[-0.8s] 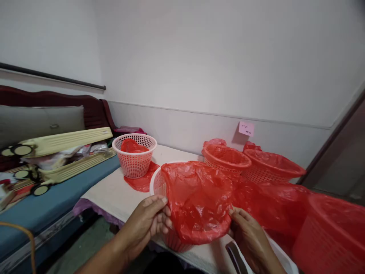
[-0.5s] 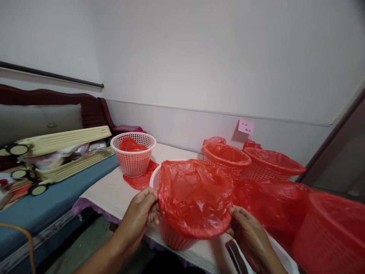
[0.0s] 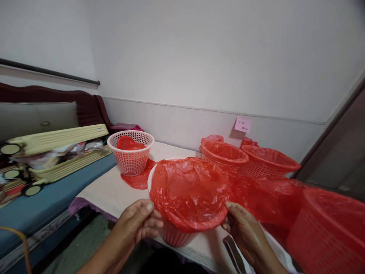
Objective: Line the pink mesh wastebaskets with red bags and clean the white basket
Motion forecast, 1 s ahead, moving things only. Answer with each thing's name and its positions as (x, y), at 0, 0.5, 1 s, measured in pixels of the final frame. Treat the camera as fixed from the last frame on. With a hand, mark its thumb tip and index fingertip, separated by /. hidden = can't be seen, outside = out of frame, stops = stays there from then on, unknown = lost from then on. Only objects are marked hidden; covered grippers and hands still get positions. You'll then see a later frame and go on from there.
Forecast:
left hand: (155, 200)/(155, 207) (175, 213)/(173, 211) (210, 236)/(203, 222)
right hand: (225, 201)/(224, 207) (226, 200)/(227, 210) (237, 202)/(237, 212)

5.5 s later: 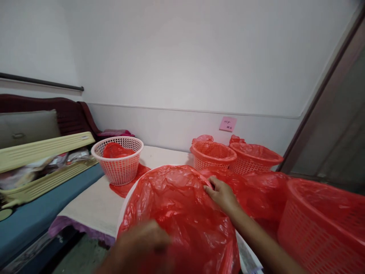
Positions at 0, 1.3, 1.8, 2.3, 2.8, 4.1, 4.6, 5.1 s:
pink mesh wastebasket: (177, 225) (178, 225) (179, 225) (179, 224) (178, 221) (179, 218) (181, 215) (181, 210)
red plastic bag: (180, 218) (180, 223) (181, 222) (177, 218) (177, 215) (178, 214) (180, 211) (183, 203)
left hand: (162, 223)/(168, 224) (165, 185)/(162, 185) (176, 185)/(175, 188) unknown

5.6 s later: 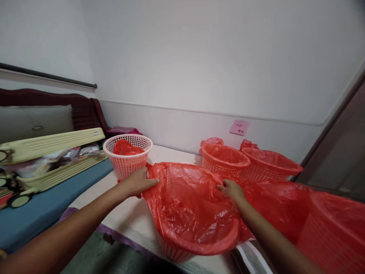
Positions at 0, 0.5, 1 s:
left hand: (159, 180)/(150, 179) (150, 186)/(152, 185) (142, 183)/(144, 187)

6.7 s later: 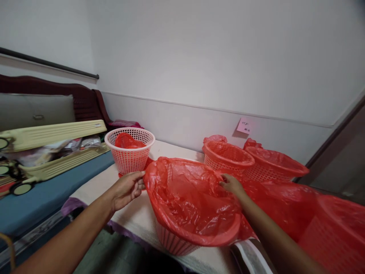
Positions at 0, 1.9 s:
left hand: (146, 174)/(148, 175) (160, 200)/(159, 202)

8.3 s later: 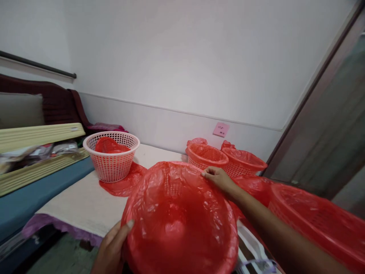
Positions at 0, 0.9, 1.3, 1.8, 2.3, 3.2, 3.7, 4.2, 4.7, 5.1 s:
pink mesh wastebasket: (179, 221) (173, 200) (173, 202) (172, 202) (172, 203) (173, 204) (171, 202) (171, 201) (167, 199) (172, 200)
red plastic bag: (179, 216) (175, 188) (175, 190) (175, 190) (175, 191) (176, 193) (170, 188) stops
right hand: (202, 173)/(208, 177) (202, 182)/(200, 181) (203, 184)/(201, 184) (204, 185)/(204, 187) (206, 192)/(210, 196) (206, 201)/(207, 208) (210, 230)/(209, 237) (210, 229)/(206, 225) (206, 201)/(203, 197) (208, 182)/(208, 186)

